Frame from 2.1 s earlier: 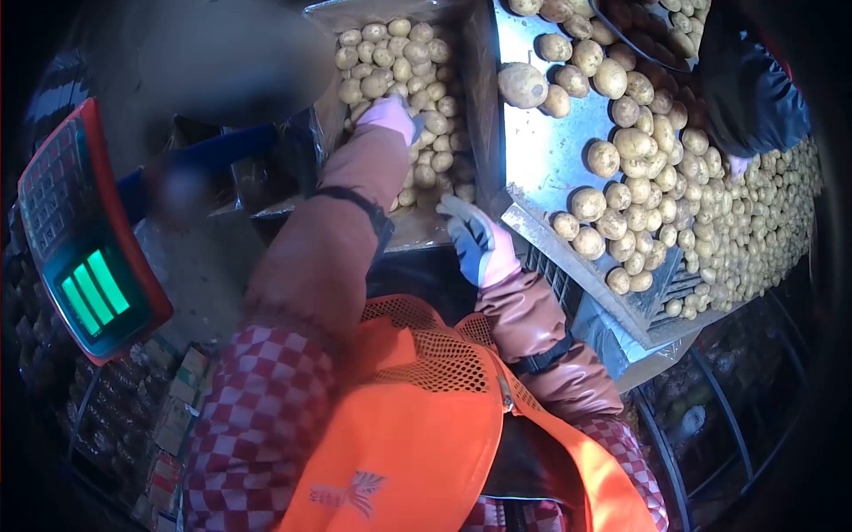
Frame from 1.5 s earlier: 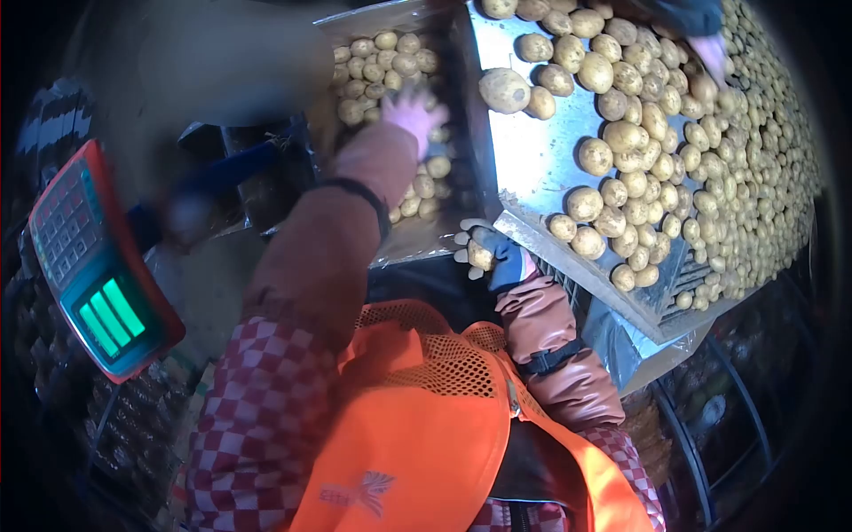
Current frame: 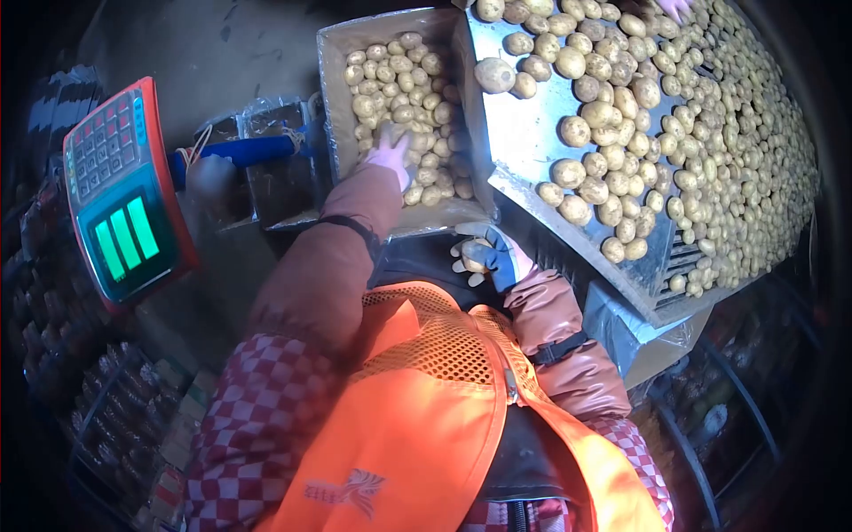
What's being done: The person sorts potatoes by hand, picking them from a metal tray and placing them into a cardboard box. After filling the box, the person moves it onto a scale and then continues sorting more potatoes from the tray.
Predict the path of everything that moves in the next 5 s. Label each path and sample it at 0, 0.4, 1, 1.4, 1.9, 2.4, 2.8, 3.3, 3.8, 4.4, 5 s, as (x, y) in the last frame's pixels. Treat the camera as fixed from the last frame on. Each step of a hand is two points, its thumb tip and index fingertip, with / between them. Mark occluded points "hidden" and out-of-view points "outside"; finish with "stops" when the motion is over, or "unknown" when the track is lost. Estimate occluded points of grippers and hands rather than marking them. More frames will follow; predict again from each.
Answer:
large blemished potato: (475, 255) (537, 277) (673, 256) (689, 252) (688, 274) (644, 362) (645, 413) hidden hidden hidden hidden
left hand: (410, 168)/(409, 132) (417, 213)/(406, 209) (580, 157)/(585, 116) (589, 167)/(584, 126) (587, 166)/(581, 128) (594, 182)/(602, 152) (600, 183)/(598, 145) (610, 217)/(623, 180) (657, 255)/(672, 242) (641, 200)/(654, 196) (657, 204)/(656, 180)
right hand: (467, 248)/(459, 231) (541, 258)/(515, 253) (689, 267)/(680, 224) (704, 256)/(683, 243) (702, 283)/(693, 259) (655, 367)/(652, 352) (653, 403)/(653, 388) (663, 288)/(670, 282) (674, 293)/(673, 282) (681, 267)/(690, 247) (660, 231)/(656, 209)

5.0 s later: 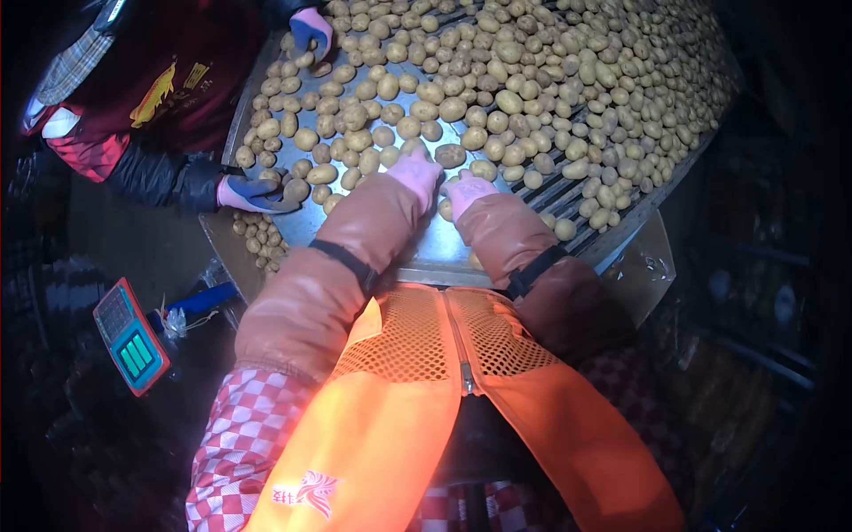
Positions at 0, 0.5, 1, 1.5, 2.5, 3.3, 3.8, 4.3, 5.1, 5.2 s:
handful of potatoes: (414, 149) (373, 211) hidden hidden hidden hidden hidden hidden hidden hidden
left hand: (434, 188)/(429, 168) (387, 196)/(387, 176) (252, 233)/(250, 230) (435, 220)/(438, 196) (321, 206)/(319, 187) (378, 164)/(376, 155) (448, 146)/(449, 129) (448, 159)/(450, 146) (242, 228)/(237, 225) (283, 206)/(273, 195)
right hand: (457, 207)/(445, 190) (395, 229)/(362, 225) (532, 183)/(538, 163) (529, 185)/(542, 166) (396, 182)/(388, 172) (445, 188)/(425, 180) (488, 158)/(460, 160) (526, 149)/(491, 151) (357, 180)/(348, 171) (440, 111)/(430, 116)

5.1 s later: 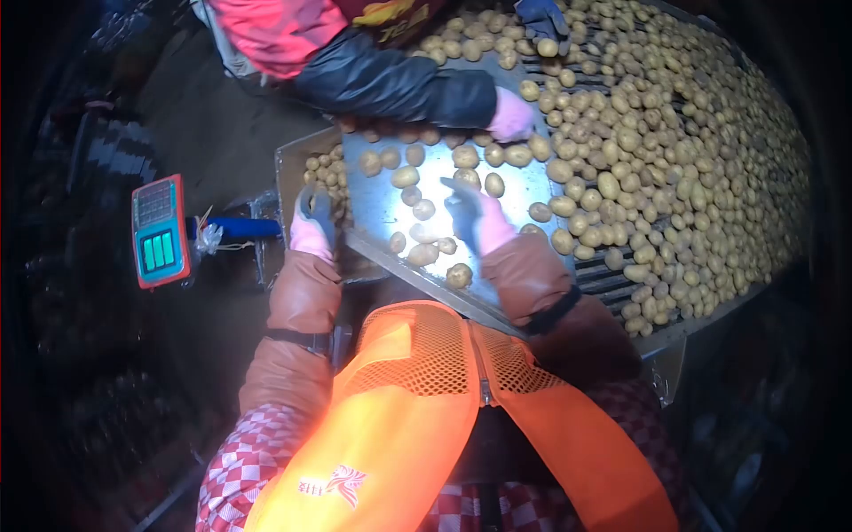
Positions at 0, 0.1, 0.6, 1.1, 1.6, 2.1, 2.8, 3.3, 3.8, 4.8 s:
handful of potatoes: hidden hidden hidden hidden hidden hidden hidden hidden (556, 212) (553, 189)
left hand: (323, 190)/(318, 182) (371, 187)/(365, 172) (595, 167)/(600, 144) (553, 243)/(570, 213) (585, 186)/(592, 173) (564, 151)/(573, 136) (537, 199)/(536, 188) (547, 176)/(531, 182) (581, 191)/(585, 193) (560, 178)/(570, 173)
right hand: (453, 199)/(447, 185) (553, 173)/(541, 171) (562, 289)/(562, 266) (631, 181)/(638, 166) (596, 273)/(604, 247) (646, 206)/(659, 194) (586, 218)/(587, 190) (627, 187)/(634, 172) (604, 192)/(614, 174) (600, 129)/(599, 116)

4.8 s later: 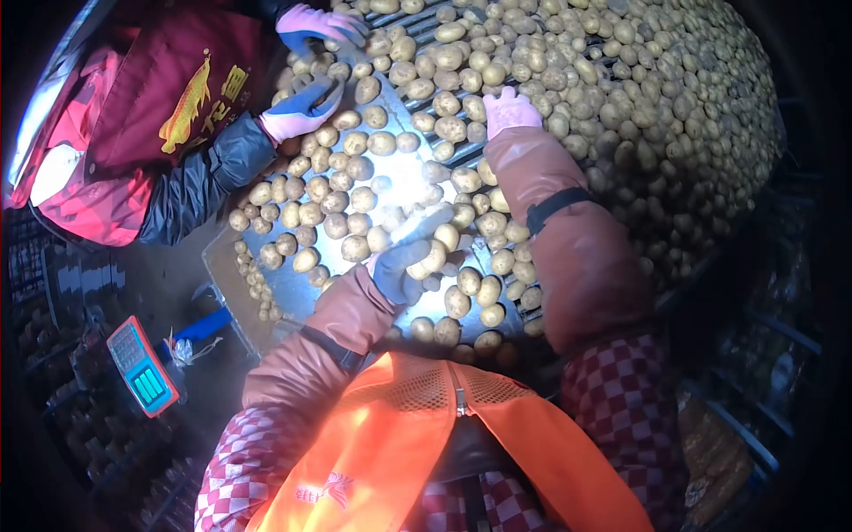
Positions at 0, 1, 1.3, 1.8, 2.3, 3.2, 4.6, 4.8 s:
handful of potatoes: hidden (523, 253) (533, 270) (513, 282) (412, 310) hidden hidden hidden
three pale potatoes: hidden hidden hidden hidden hidden hidden (525, 194) (497, 259)
left hand: (429, 249)/(456, 215) (381, 213)/(374, 187) (404, 137)/(403, 108) (438, 160)/(427, 141) (389, 298)/(415, 294) (323, 270)/(319, 250) (544, 203)/(531, 187) (497, 223)/(523, 252)
right hand: (497, 121)/(492, 104) (543, 247)/(533, 228) (560, 259)/(531, 238) (540, 248)/(498, 245) (448, 303)/(457, 263) (574, 205)/(577, 182) (595, 291)/(585, 258) (593, 300)/(581, 268)

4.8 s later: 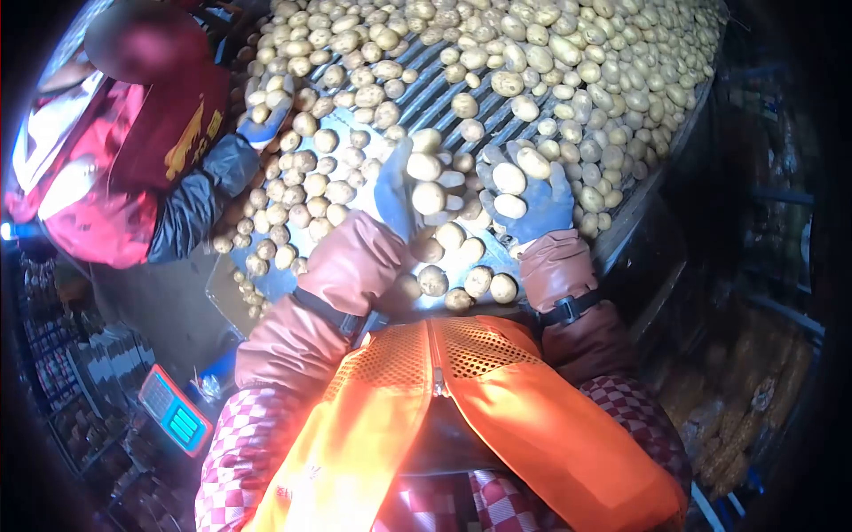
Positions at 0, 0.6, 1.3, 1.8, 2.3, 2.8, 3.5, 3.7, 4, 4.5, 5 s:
three pale potatoes: (516, 181) (318, 289) hidden hidden hidden hidden hidden hidden hidden hidden hidden
three pale potatoes: (426, 169) (310, 295) hidden hidden hidden hidden hidden hidden hidden hidden hidden
handful of potatoes: hidden hidden hidden hidden hidden (363, 256) (337, 321) (258, 345) hidden hidden hidden
left hand: (409, 135)/(450, 156) (297, 275)/(320, 250) (292, 286)/(283, 273) (382, 209)/(377, 181) (455, 190)/(457, 172) (354, 233)/(377, 220) (328, 316)/(333, 290) (236, 337)/(248, 317) (255, 325)/(251, 312) (269, 358)/(269, 346) (283, 379)/(279, 371)
right hand: (542, 174)/(514, 148) (329, 303)/(300, 273) (445, 144)/(449, 131) (552, 183)/(542, 178) (544, 236)/(539, 225) (497, 197)/(494, 177) (373, 322)/(360, 290) (458, 261)/(458, 237) (467, 242)/(463, 227) (349, 248)/(342, 240) (343, 257)/(334, 240)

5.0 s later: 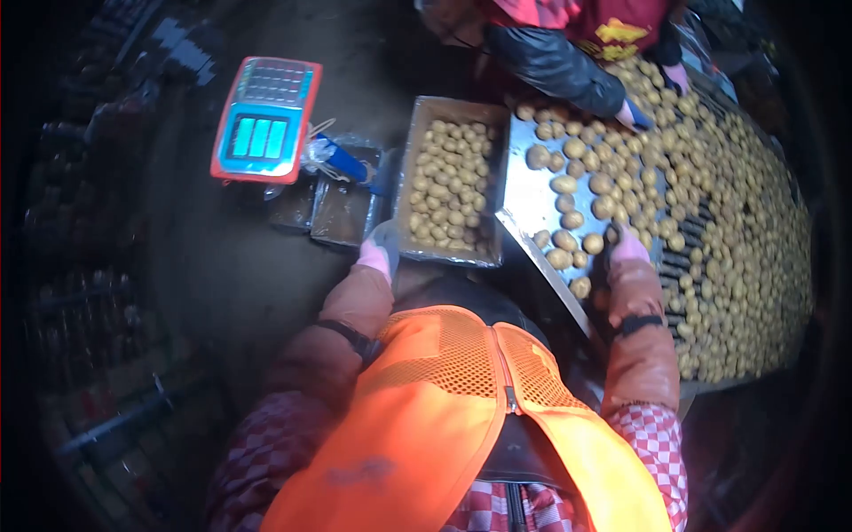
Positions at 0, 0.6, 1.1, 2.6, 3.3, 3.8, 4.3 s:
left hand: (390, 232)/(392, 223) (440, 227)/(435, 220) (467, 200)/(469, 170) (459, 200)/(456, 191) (453, 212)/(452, 205) (468, 166)/(470, 164) (484, 246)/(479, 237)
right hand: (615, 243)/(614, 226) (624, 256)/(636, 237) (583, 261)/(597, 252) stops

